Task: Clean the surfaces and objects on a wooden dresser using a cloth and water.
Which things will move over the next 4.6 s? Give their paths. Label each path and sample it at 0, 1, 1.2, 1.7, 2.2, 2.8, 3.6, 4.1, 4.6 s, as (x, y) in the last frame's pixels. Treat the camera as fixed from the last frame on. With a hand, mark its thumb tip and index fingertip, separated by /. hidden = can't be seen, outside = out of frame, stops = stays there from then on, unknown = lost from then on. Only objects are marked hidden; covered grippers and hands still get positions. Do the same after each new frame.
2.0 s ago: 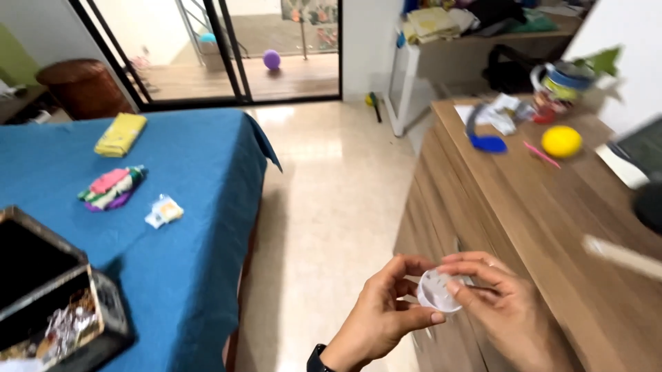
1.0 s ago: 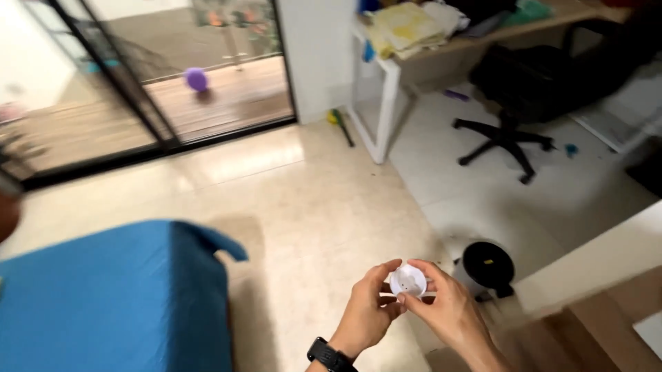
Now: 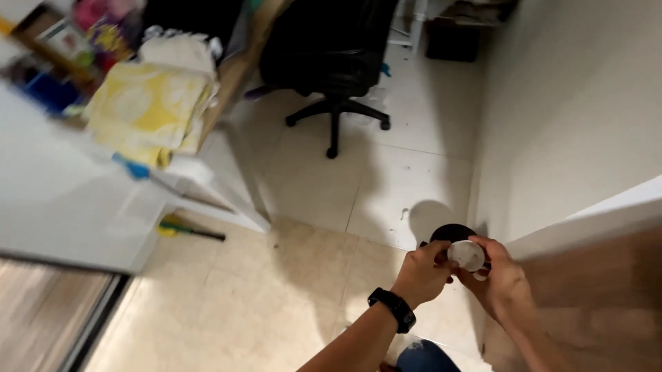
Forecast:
small clear plastic cup: (465, 255) (487, 241) (488, 246) (480, 262) hidden hidden hidden hidden hidden
left hand: (453, 263)/(450, 248) (451, 225)/(464, 220) (448, 218)/(460, 215) (450, 217)/(461, 217) (429, 236)/(445, 231) (474, 273)/(475, 271) unknown
right hand: (453, 268)/(475, 240) (474, 244)/(505, 238) (474, 246)/(505, 243) (471, 262)/(498, 258) (460, 272)/(489, 264) (482, 277)/(471, 279) unknown

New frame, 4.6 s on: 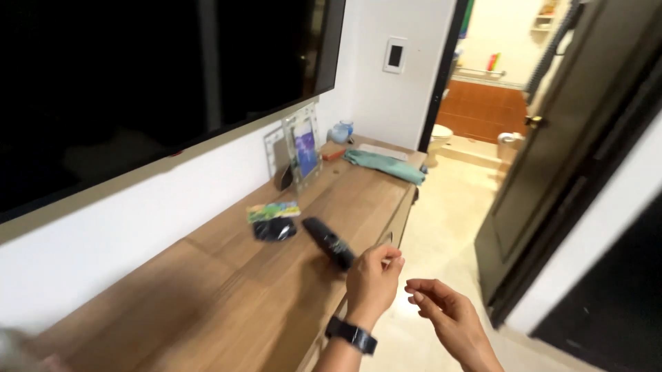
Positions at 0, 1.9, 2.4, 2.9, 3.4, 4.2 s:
green cleaning cloth: (385, 165) hidden (339, 159) (349, 160) (356, 163) (359, 162)
Madonna and child prayer card: (381, 151) (371, 161) (344, 161) (342, 181) stops
dark blue candle in glass: (346, 129) (346, 129) (346, 129) (346, 129) (333, 115) (336, 127)
left hand: (401, 258)/(398, 256) (351, 170)/(329, 165) (309, 166)/(309, 165) (324, 149)/(311, 135) (328, 134)/(312, 129) (338, 135)/(321, 135)

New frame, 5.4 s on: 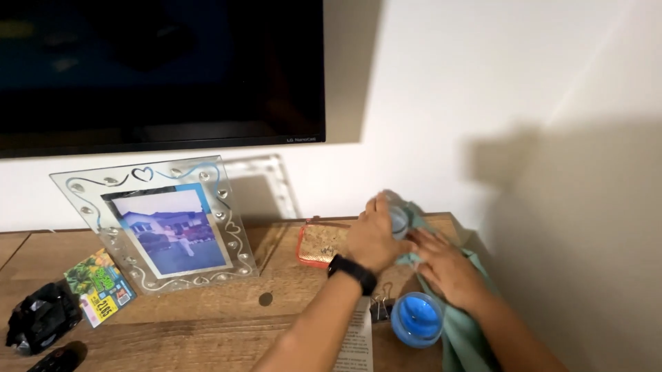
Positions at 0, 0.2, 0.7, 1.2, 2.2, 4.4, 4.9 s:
green cleaning cloth: (455, 310) (453, 303) (456, 290) (466, 317) outside outside outside
pale blue candle in glass: (396, 219) (388, 210) (375, 242) (320, 281) (256, 288) stops
left hand: (419, 251)/(378, 195) (404, 232)/(382, 198) (392, 260)/(372, 223) (336, 302)/(323, 263) (374, 342)/(381, 330) unknown
right hand: (420, 266)/(407, 247) (410, 281)/(392, 257) (422, 242)/(418, 219) (453, 282)/(454, 255) (477, 351)/(473, 325) outside (388, 369)/(398, 344)

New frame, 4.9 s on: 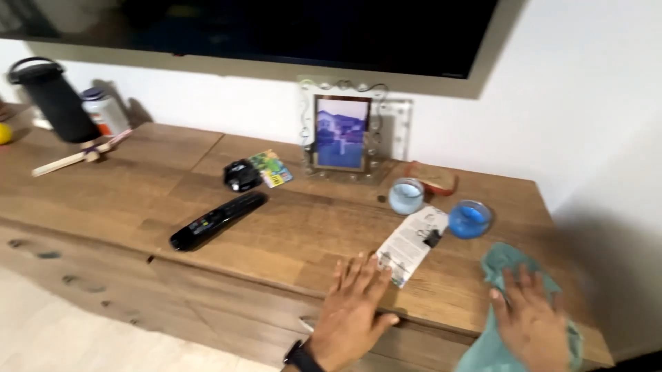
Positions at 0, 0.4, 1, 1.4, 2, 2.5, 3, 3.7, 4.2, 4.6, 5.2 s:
green cleaning cloth: (512, 310) (411, 271) (298, 213) (310, 211) (335, 198) stops
Madonna and child prayer card: (412, 245) (412, 245) (412, 245) (412, 245) (412, 245) (412, 245) (412, 245) (412, 245) (442, 223) (435, 228) (454, 216)
dark blue candle in glass: (469, 219) (469, 219) (469, 219) (469, 219) (469, 219) (469, 219) (469, 219) (495, 214) (510, 204) (518, 211) (518, 211)
pale blue candle in glass: (405, 195) (405, 195) (405, 195) (405, 195) (416, 184) (424, 177) (434, 170) stops
black binder clip: (431, 238) (431, 238) (431, 238) (431, 238) (431, 238) (431, 238) (431, 238) (431, 238) (431, 238) (450, 243) (486, 230)
glass photo frame: (341, 132) (341, 132) (350, 145) (359, 128) (539, 143) (534, 142) (523, 151) (561, 140) stops
gold pouch with red trim: (432, 178) (432, 178) (432, 178) (432, 178) (432, 178) (432, 178) (447, 164) (456, 137) stops
left hand: (389, 318)/(384, 268) (396, 304)/(383, 260) (340, 269)/(339, 237) (348, 249)/(347, 237) (417, 209)/(406, 167) (418, 204)/(406, 171) (442, 168)/(446, 151) (427, 276)/(404, 231) (417, 264)/(416, 237) (417, 281)/(417, 245) (432, 256)/(428, 257)
right hand: (504, 292)/(515, 275) (439, 267)/(438, 254) (384, 138)/(391, 137) (407, 127)/(408, 129) (586, 146)/(586, 151) (581, 141)/(581, 146) (571, 150)/(568, 152) (477, 227)/(507, 193) (483, 232)/(505, 201) (444, 248)/(444, 231) (477, 247)/(481, 229)

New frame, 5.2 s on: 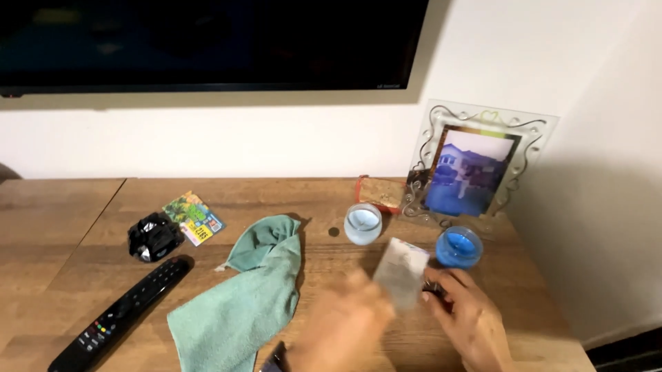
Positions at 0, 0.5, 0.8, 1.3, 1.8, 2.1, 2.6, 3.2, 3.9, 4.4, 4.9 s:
green cleaning cloth: (246, 295) (246, 295) (246, 295) (246, 295) (246, 295) (246, 295) (246, 295) (197, 275) (239, 254) (193, 264) (201, 243)
Madonna and child prayer card: (398, 277) (456, 202) (469, 161) (409, 189) (428, 189) (434, 188) (416, 193) stops
pale blue candle in glass: (363, 224) (363, 224) (363, 224) (363, 224) (363, 224) (363, 224) (391, 227) (383, 239) stops
black binder clip: (433, 289) (421, 276) (413, 268) (401, 256) stops
colorful lottery ticket: (193, 218) (193, 218) (193, 218) (193, 218) (193, 218) (193, 218) (193, 218) (193, 218) (193, 218) (204, 216) (228, 222)
left hand: (379, 323)/(375, 321) (393, 241)/(399, 247) (410, 244)/(402, 229) (371, 167)/(375, 163) (398, 202)/(401, 185) (399, 211)/(402, 185) (391, 254)/(376, 209) (320, 271)/(308, 229) (218, 261)/(209, 239) (221, 245)/(204, 223) (215, 237)/(214, 225)
right hand: (427, 297)/(429, 275) (457, 230)/(448, 223) (467, 182)/(461, 181) (438, 207)/(446, 197) (435, 202)/(446, 206) (442, 208)/(460, 198) (457, 225)/(475, 213) (358, 275)/(359, 258) (290, 230)/(316, 211) (267, 252)/(279, 226) (256, 220)/(276, 198)

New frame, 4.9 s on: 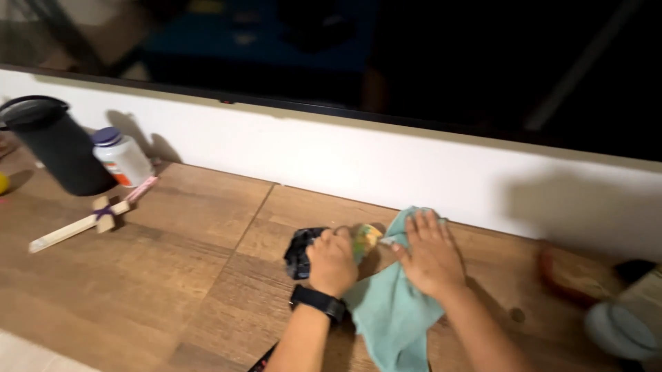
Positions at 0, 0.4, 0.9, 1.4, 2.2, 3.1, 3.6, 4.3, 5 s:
green cleaning cloth: (398, 300) (441, 356) outside outside (415, 354) (232, 272) (208, 328) (299, 358) (318, 336)
colorful lottery ticket: (364, 241) (379, 244) outside outside outside stops
black TV remote: (264, 362) (264, 362) (264, 362) (264, 362) (285, 301) (200, 236) (198, 240) (324, 228) (319, 230)
crumpled black plastic piece: (302, 253) (302, 253) (302, 253) (302, 253) (302, 253) (201, 244) (205, 251) (343, 227) hidden
left hand: (345, 252)/(343, 238) (356, 250)/(357, 231) outside/(531, 322) outside/(555, 364) (300, 308)/(286, 272) (191, 258)/(181, 238) (189, 266)/(177, 245) (323, 228)/(323, 214) (324, 229)/(321, 215)
right hand: (394, 242)/(412, 216) (408, 346)/(424, 302) outside outside (400, 339)/(415, 292) (254, 228)/(265, 202) (243, 267)/(254, 248) (335, 304)/(345, 279) (353, 355)/(355, 317)

